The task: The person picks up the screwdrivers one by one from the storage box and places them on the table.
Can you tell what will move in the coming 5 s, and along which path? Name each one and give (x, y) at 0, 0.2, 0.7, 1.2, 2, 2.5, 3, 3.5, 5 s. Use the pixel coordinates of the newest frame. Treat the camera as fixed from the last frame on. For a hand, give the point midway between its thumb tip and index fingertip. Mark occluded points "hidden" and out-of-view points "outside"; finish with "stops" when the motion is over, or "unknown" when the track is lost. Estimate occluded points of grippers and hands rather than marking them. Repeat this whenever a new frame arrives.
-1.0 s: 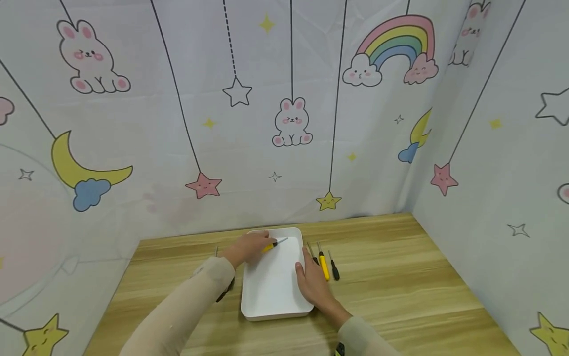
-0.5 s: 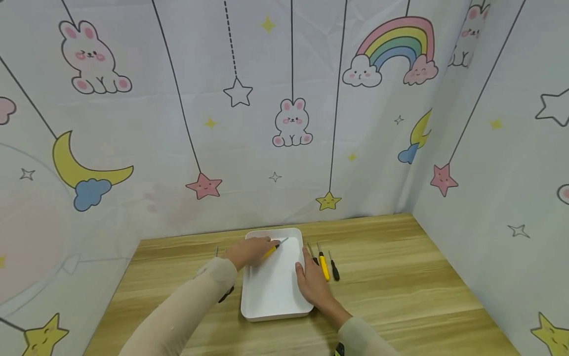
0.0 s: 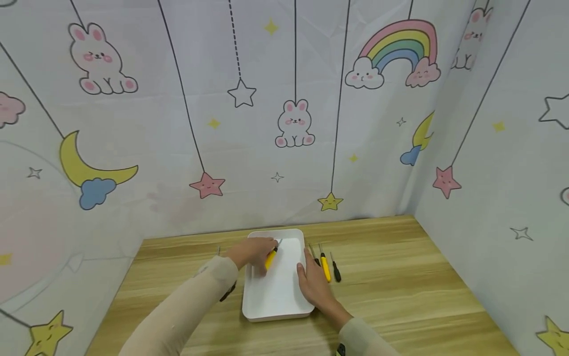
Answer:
yellow-handled screwdriver: (272, 256) (273, 259) (275, 260) (275, 260) (261, 252) (247, 247) (239, 246) (228, 247) (204, 265)
left hand: (267, 258) (271, 260) (274, 261) (273, 262) (261, 253) (247, 248) (239, 247) (229, 248) (205, 267)

